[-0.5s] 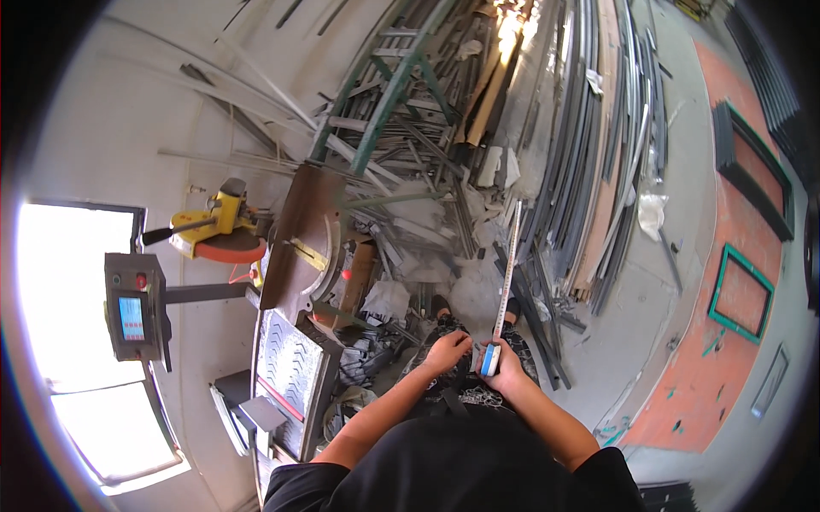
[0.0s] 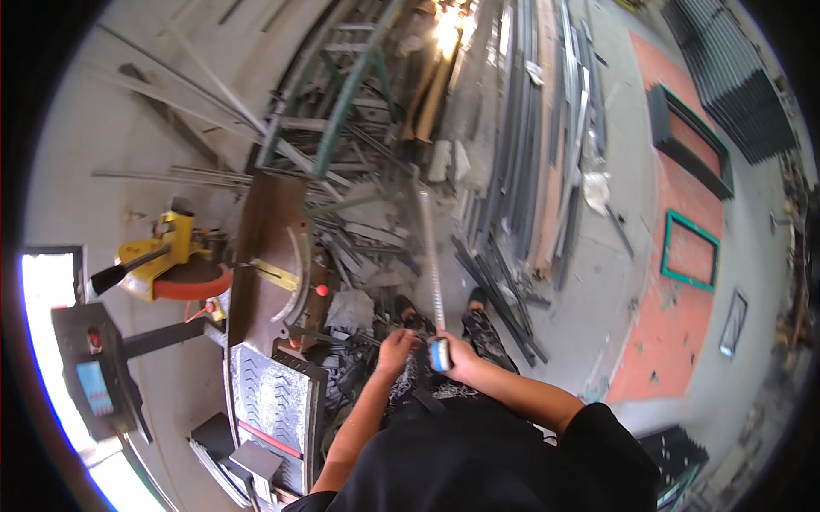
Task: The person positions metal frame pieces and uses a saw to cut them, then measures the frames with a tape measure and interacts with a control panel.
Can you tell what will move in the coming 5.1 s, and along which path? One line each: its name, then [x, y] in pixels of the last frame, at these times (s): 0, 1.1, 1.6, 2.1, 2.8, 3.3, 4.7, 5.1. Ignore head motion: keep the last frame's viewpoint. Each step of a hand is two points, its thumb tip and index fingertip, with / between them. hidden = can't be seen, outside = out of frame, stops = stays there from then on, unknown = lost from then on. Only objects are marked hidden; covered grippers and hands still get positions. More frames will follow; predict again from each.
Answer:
blue and white tape measure: [441, 355] [391, 388] [393, 385] [392, 383] [416, 379] [356, 402] [386, 393] [389, 394]
dark gray metal frame bar: [500, 307] [500, 307] [488, 300] [506, 314] [427, 233] [296, 279] [248, 328] [248, 328]
left hand: [409, 332]/[416, 336] [387, 361]/[393, 369] [389, 365]/[396, 374] [393, 358]/[398, 366] [413, 368]/[421, 371] [353, 394]/[356, 392] [367, 416]/[369, 407] [370, 416]/[371, 408]
right hand: [438, 332]/[430, 341] [471, 332]/[472, 337] [487, 294]/[480, 295] [487, 320]/[484, 322] [411, 271]/[414, 270] [303, 304]/[307, 300] [118, 365]/[105, 372] [118, 379]/[106, 389]

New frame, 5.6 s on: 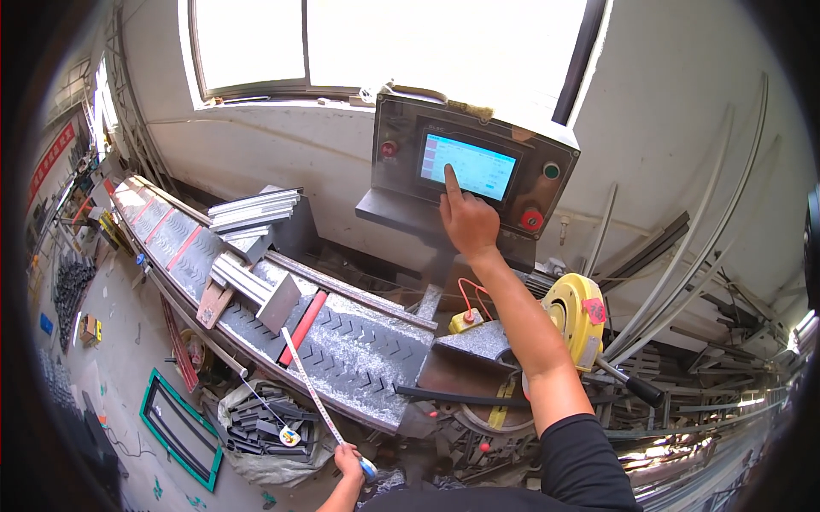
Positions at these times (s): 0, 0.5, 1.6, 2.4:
right hand: [447, 200]/[450, 165] [445, 207]/[444, 185] [448, 208]/[447, 185] [451, 205]/[461, 175]

